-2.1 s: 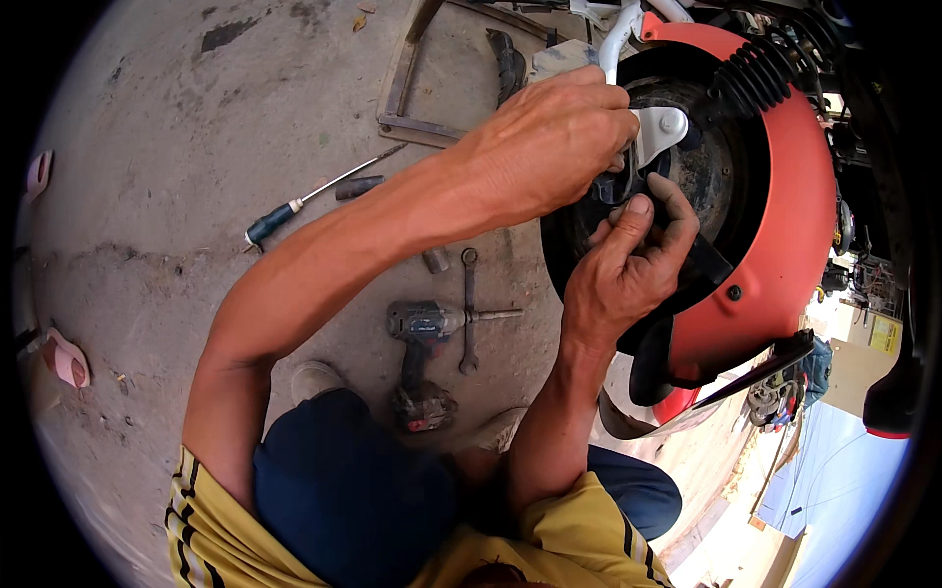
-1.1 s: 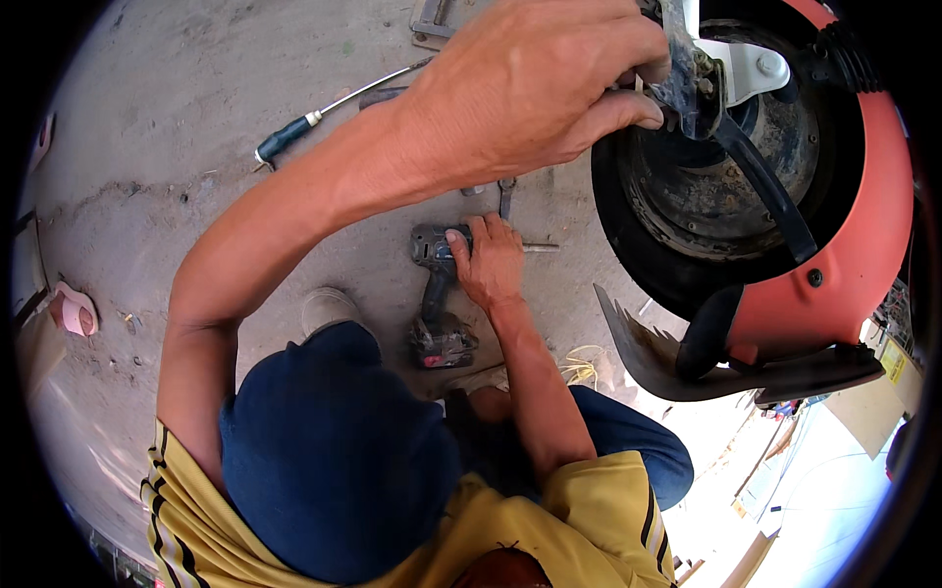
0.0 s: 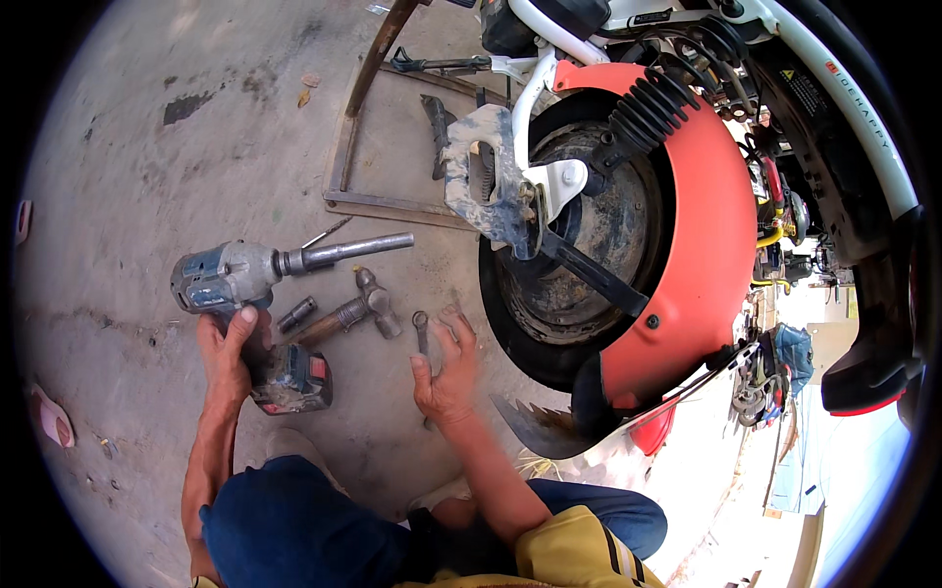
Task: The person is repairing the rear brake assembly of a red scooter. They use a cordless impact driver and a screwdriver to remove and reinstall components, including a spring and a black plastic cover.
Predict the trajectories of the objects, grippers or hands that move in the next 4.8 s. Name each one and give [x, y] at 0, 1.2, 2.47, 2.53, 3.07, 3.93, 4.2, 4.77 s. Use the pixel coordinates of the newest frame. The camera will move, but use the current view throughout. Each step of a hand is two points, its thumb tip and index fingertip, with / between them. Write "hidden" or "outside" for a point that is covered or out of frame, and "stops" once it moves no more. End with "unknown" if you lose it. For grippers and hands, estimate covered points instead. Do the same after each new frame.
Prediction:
cordless impact driver: [235, 291] [301, 211] [301, 201] [298, 201] [297, 197] [283, 306] [344, 352] [350, 356]
teal-handled screwdriver: [316, 240] [316, 240] [316, 240] [316, 240] [316, 240] [316, 240] [316, 240] [257, 262]
left hand: [249, 310]/[251, 304] [340, 258]/[311, 235] [323, 236]/[310, 215] [322, 236]/[309, 216] [328, 238]/[318, 222] [323, 325]/[307, 331] [371, 374]/[355, 372] [222, 284]/[212, 257]
right hand: [410, 353]/[431, 320] [391, 375]/[406, 346] [390, 373]/[405, 344] [391, 373]/[405, 344] [391, 374]/[405, 345] [421, 366]/[441, 340] [439, 350]/[465, 326] [418, 348]/[439, 322]

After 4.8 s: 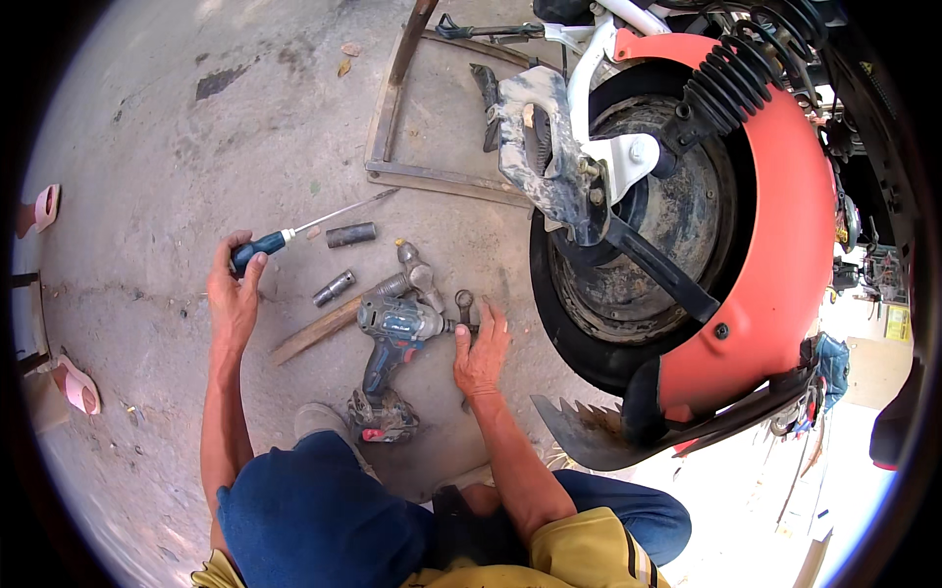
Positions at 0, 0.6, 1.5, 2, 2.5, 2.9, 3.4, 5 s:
teal-handled screwdriver: [289, 234] [196, 130] [232, 115] [246, 101] [234, 91] [241, 97] [241, 96] [226, 86]
left hand: [254, 255]/[244, 228] [191, 147]/[215, 128] [215, 137]/[236, 122] [218, 117]/[245, 118] [229, 116]/[238, 79] [233, 105]/[248, 72] [200, 117]/[233, 109] [236, 139]/[237, 101]
right hand: [459, 327]/[483, 301] [455, 330]/[471, 304] [457, 330]/[473, 304] [458, 330]/[473, 304] [448, 327]/[466, 297] [360, 213]/[371, 163] [322, 89]/[290, 114] [297, 118]/[285, 132]

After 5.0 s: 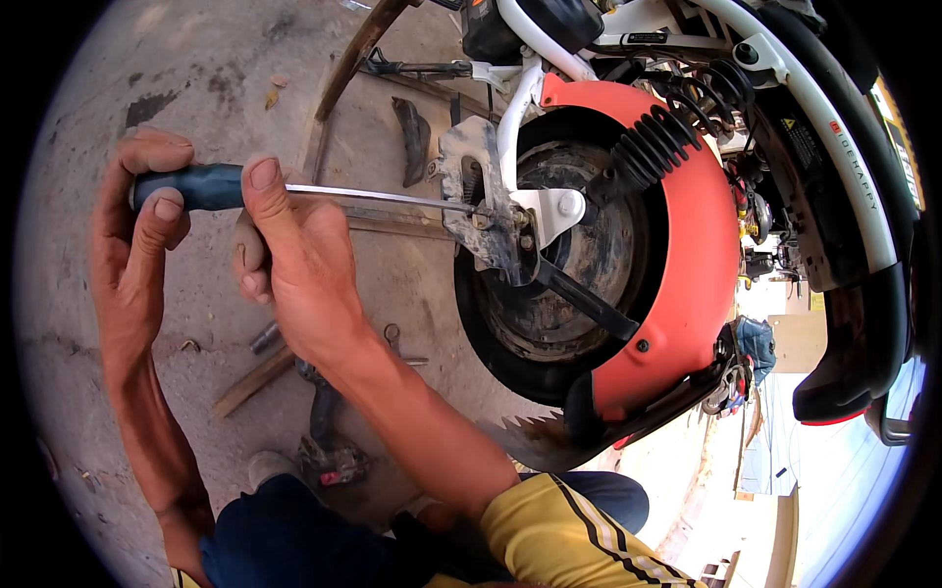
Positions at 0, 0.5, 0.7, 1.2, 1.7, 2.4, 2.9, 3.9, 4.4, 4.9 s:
teal-handled screwdriver: [265, 187] [267, 200] [280, 178] [279, 192] [270, 193] [281, 187] [287, 181] [288, 198] [292, 183] [291, 179]
left hand: [189, 191]/[187, 146] [159, 192]/[172, 150] [190, 162]/[197, 153] [198, 168]/[200, 146] [198, 168]/[199, 165] [183, 180]/[198, 149] [205, 179]/[200, 165] [201, 176]/[208, 171] [185, 181]/[197, 141] [198, 183]/[203, 135]
right hand: [255, 174]/[235, 183] [245, 178]/[230, 174] [283, 164]/[250, 159] [262, 187]/[247, 168] [283, 169]/[261, 179] [268, 179]/[252, 190] [278, 169]/[258, 180] [265, 192]/[252, 211] [289, 181]/[263, 199] [316, 161]/[282, 189]

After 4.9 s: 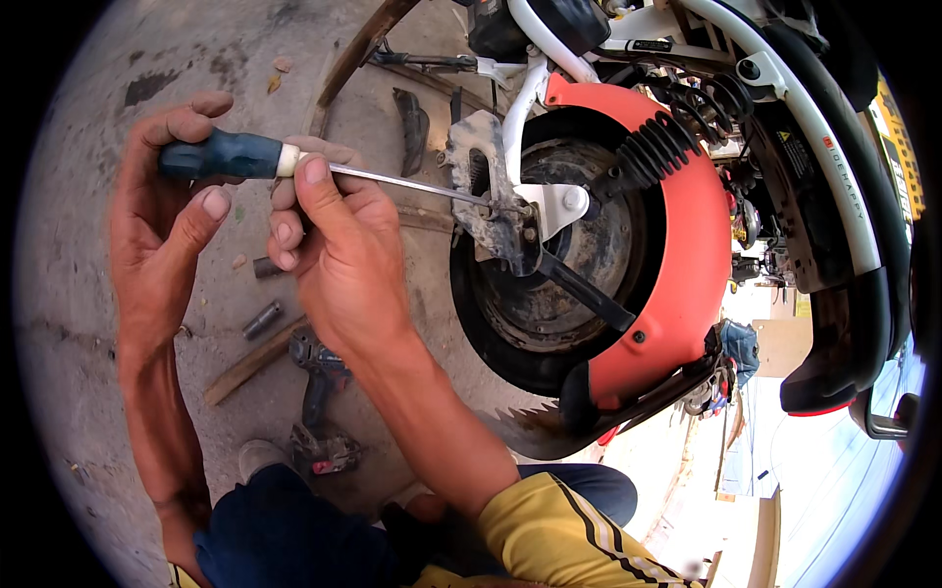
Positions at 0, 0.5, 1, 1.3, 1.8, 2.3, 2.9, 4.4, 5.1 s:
teal-handled screwdriver: [297, 160] [280, 180] [280, 174] [271, 183] [281, 176] [268, 160] [286, 213] stops
black plastic cover: [412, 129] [412, 129] [412, 129] [412, 129] [412, 129] [412, 129] [412, 129] [376, 259] [371, 265]
left hand: [208, 156]/[213, 109] [181, 132]/[200, 140] [149, 85]/[136, 171] [160, 86]/[155, 159] [164, 82]/[144, 165] [147, 81]/[137, 150] [381, 188]/[390, 157] [330, 295]/[332, 284] [336, 302]/[337, 300]
right hand: [328, 142]/[289, 169] [266, 249]/[268, 185] [271, 164]/[272, 154] [286, 182]/[287, 170] [275, 151]/[279, 151] [265, 151]/[265, 108] [357, 340]/[371, 307] [383, 309]/[395, 285] [374, 310]/[385, 291]

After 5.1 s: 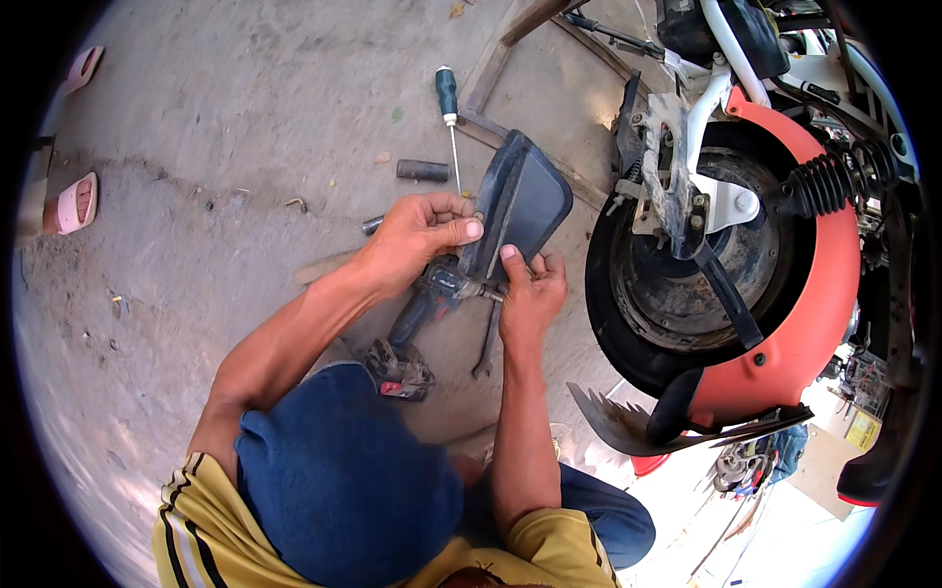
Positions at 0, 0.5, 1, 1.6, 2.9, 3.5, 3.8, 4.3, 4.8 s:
teal-handled screwdriver: [450, 122] [450, 122] [450, 122] [450, 122] [418, 187] [421, 184] [433, 194] [434, 200] [435, 207]
black plastic cover: [518, 206] [492, 221] [511, 199] [466, 185] [327, 142] [329, 143] [321, 138] [422, 135] [543, 139]
left hand: [479, 224]/[478, 223] [482, 213]/[482, 216] [473, 209]/[478, 215] [438, 172]/[439, 163] [334, 132]/[338, 136] [335, 132]/[337, 134] [323, 128]/[326, 130] [386, 131]/[404, 111] [474, 165]/[475, 144]
right hand: [507, 249]/[522, 236] [492, 251]/[489, 244] [499, 245]/[511, 237] [464, 214]/[432, 209] [432, 211]/[433, 191] [434, 209]/[432, 186] [442, 216]/[444, 201] [448, 190]/[452, 172] [460, 232]/[484, 182]

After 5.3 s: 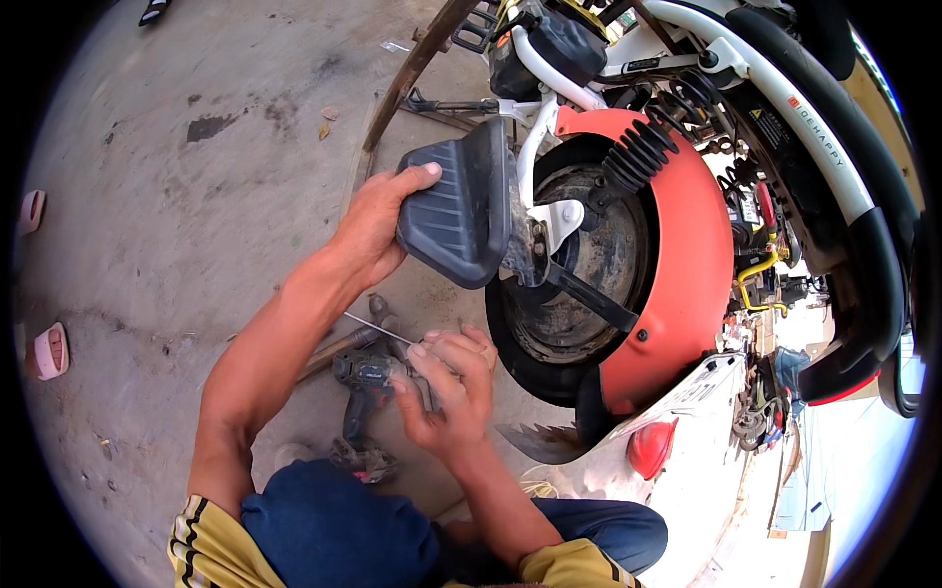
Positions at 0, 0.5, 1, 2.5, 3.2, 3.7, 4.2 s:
black plastic cover: [459, 203] [472, 202] [504, 207] [511, 183] [506, 177] [512, 179] [515, 177]
left hand: [432, 162]/[444, 176] [462, 174]/[464, 185] [491, 173]/[489, 184] [485, 204]/[479, 224] [469, 225]/[461, 202] [494, 236]/[484, 212] [496, 231]/[500, 214]
right hand: [399, 375]/[412, 351] [399, 381]/[405, 362] [399, 391]/[400, 377] [481, 244]/[496, 192] [490, 249]/[502, 208] stops

